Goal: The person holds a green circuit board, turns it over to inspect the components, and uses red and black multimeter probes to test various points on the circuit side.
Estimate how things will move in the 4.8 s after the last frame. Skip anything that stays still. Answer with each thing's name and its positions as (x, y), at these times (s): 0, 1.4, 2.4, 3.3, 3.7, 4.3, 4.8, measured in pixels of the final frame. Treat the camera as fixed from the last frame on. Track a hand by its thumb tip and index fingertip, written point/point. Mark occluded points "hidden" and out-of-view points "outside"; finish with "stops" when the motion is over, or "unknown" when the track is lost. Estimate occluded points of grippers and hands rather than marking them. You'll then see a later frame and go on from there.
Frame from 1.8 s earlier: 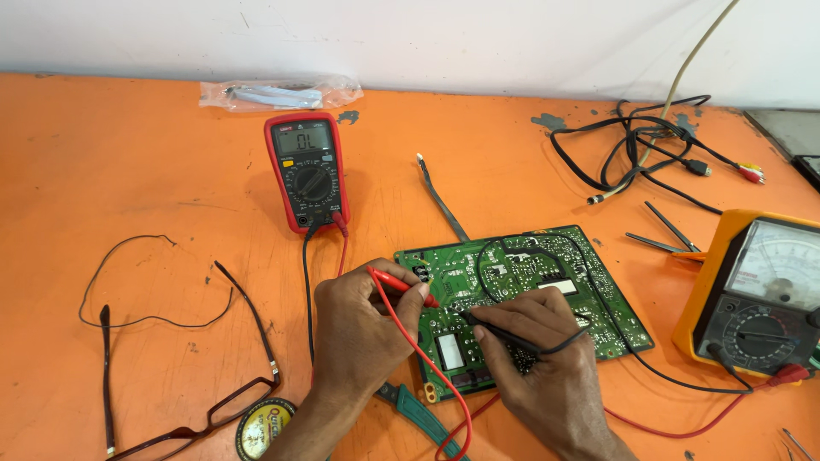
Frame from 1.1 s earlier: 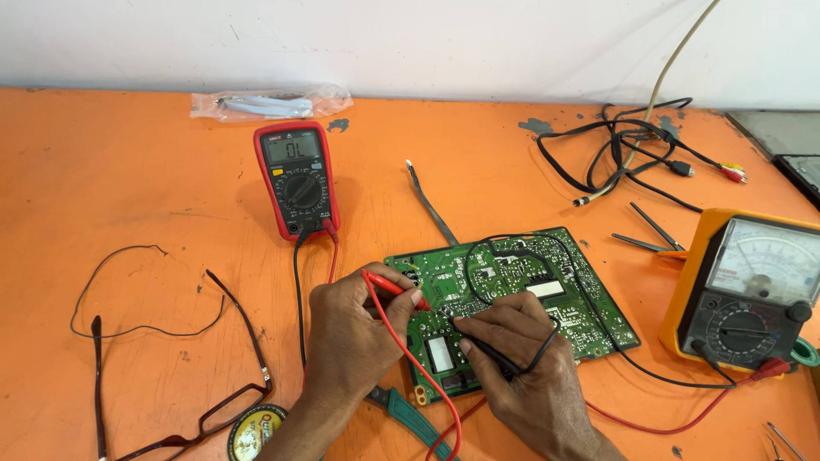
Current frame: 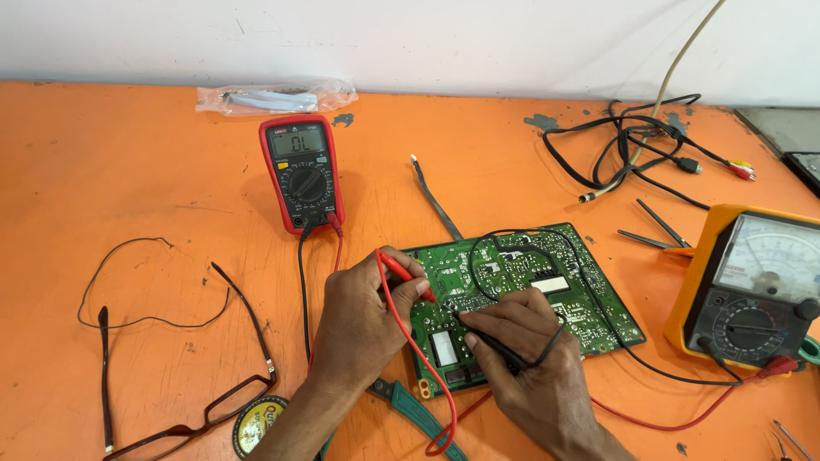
red multimeter probe: (407, 277) (421, 276) (416, 274) (423, 275) (423, 277) stops
black multimeter probe: (492, 342) (463, 376) (487, 349) (482, 359) (510, 342) stops
left hand: (423, 282)/(419, 283) (437, 281)/(431, 288) (433, 276)/(429, 286) (440, 280)/(435, 284) (441, 279)/(435, 284) (443, 283)/(437, 288) (442, 283)/(438, 290)
right hand: (471, 340)/(464, 319) (447, 361)/(446, 329) (467, 336)/(463, 315) (461, 347)/(456, 322) (484, 333)/(480, 316) stops

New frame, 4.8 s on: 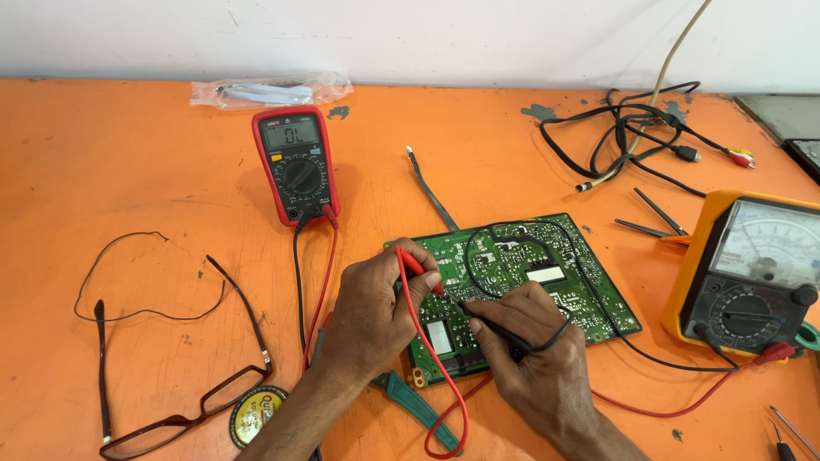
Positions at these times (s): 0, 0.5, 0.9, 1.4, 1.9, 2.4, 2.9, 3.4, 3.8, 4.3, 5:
black multimeter probe: (498, 330) (499, 328) (497, 328) (502, 332) (481, 361) (467, 368) (477, 362) (488, 356) (486, 359) (484, 356) (497, 352)
right hand: (475, 321)/(471, 303) (475, 322)/(470, 303) (475, 323)/(471, 305) (478, 323)/(473, 306) (459, 343)/(457, 317) (467, 373)/(450, 317) (461, 362)/(449, 322) (467, 339)/(464, 321) (464, 338)/(461, 319) (464, 338)/(461, 317) (472, 338)/(468, 317)

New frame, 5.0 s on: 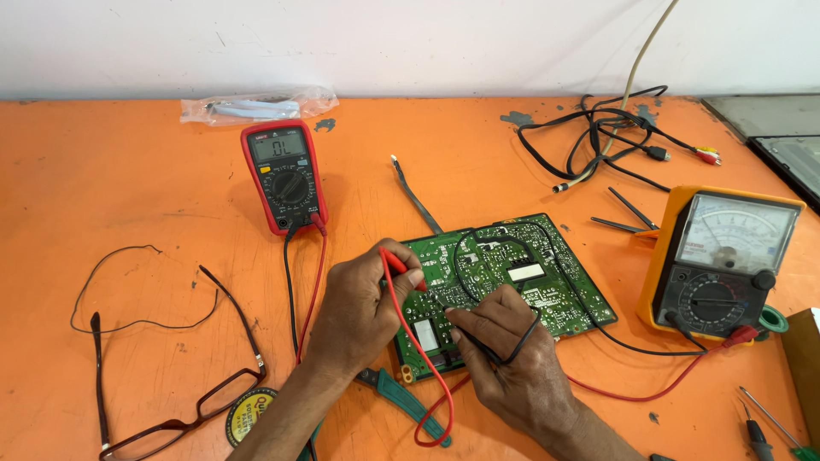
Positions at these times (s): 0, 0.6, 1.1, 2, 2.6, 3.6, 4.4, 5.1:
red multimeter probe: (404, 269) (402, 269) (394, 264) (390, 264) (387, 264) (398, 265) stops
left hand: (420, 272)/(417, 276) (419, 271)/(414, 277) (411, 264)/(406, 270) (406, 268)/(398, 269) (404, 267)/(401, 266) (414, 267)/(410, 269) stops

